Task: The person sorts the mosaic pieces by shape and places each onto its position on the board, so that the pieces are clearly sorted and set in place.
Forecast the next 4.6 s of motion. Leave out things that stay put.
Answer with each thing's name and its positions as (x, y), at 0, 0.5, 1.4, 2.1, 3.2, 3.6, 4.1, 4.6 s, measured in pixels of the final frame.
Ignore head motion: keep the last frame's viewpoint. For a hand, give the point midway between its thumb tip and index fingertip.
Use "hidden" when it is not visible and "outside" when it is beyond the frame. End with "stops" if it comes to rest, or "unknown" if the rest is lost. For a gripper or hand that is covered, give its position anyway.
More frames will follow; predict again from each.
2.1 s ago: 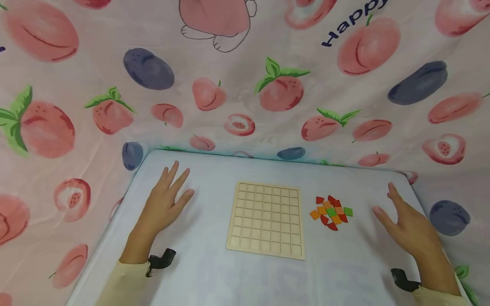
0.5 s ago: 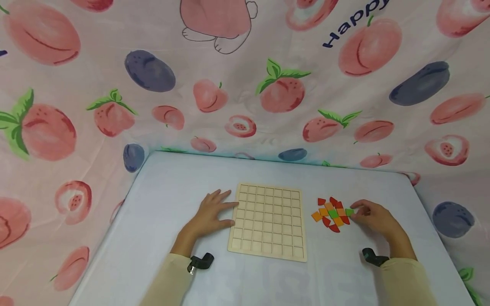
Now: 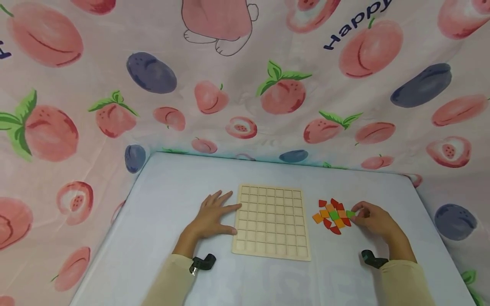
green square tile: (351, 214) (350, 214) (351, 214) (332, 205) (275, 199) (259, 200) (247, 201) (246, 202)
right hand: (352, 215) (352, 214) (353, 215) (335, 203) (278, 197) (263, 197) (250, 197) (249, 200)

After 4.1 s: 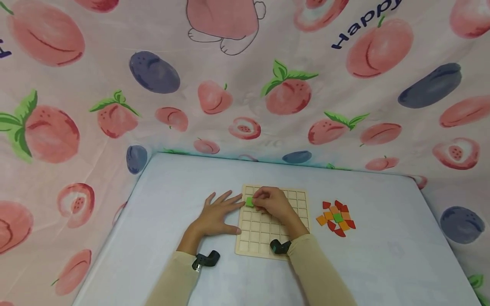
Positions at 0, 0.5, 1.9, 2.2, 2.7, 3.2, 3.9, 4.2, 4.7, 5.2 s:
right hand: (254, 199) (252, 202) (252, 204) (252, 204) (251, 204) (260, 200) (304, 202) (326, 206) (338, 215) (339, 215)

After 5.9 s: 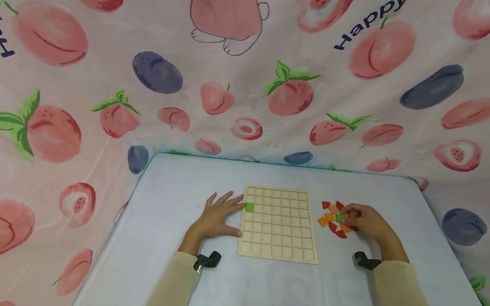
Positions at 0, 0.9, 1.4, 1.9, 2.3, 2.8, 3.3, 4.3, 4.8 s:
green square tile: (340, 218) (340, 218) (328, 214) (308, 207) (294, 206) (280, 206) (268, 206) (259, 206) (258, 207)
right hand: (340, 216) (342, 215) (329, 210) (309, 204) (296, 203) (283, 203) (269, 203) (260, 203) (260, 205)

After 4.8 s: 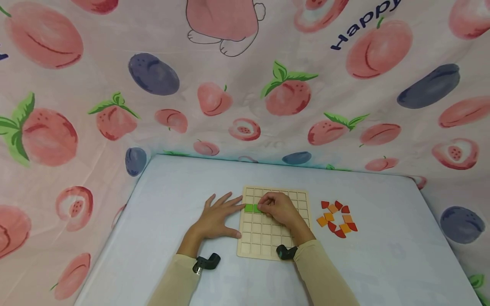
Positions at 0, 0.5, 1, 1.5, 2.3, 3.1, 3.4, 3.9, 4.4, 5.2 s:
right hand: (259, 206) (259, 207) (260, 207) (260, 209) (261, 209) (298, 203) (314, 206) (322, 218) (321, 220) (316, 218)

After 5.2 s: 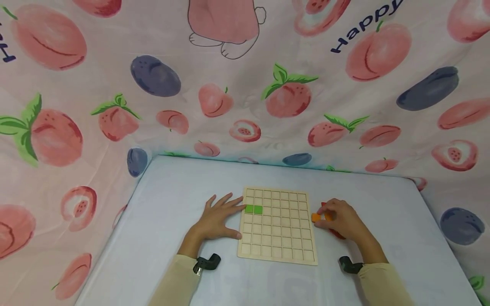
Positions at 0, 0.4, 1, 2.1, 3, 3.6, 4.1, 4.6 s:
orange square tile: (315, 218) (304, 215) (287, 210) (267, 210) stops
right hand: (317, 219) (305, 216) (288, 212) (268, 211) stops

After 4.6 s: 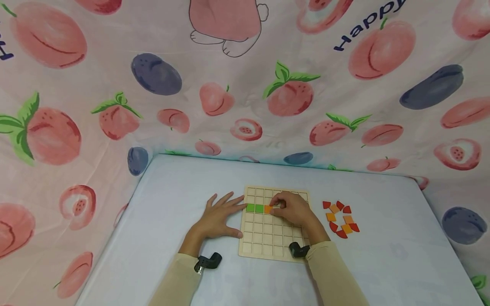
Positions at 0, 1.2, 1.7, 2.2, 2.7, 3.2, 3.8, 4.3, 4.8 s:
orange square tile: (331, 217) (331, 217) (331, 217) (331, 217) (330, 217) (329, 218) (331, 217) (332, 216) (318, 214)
right hand: (272, 209) (310, 205) (328, 211) (330, 215) (331, 216) (331, 216) (331, 216) (333, 216) (320, 211)

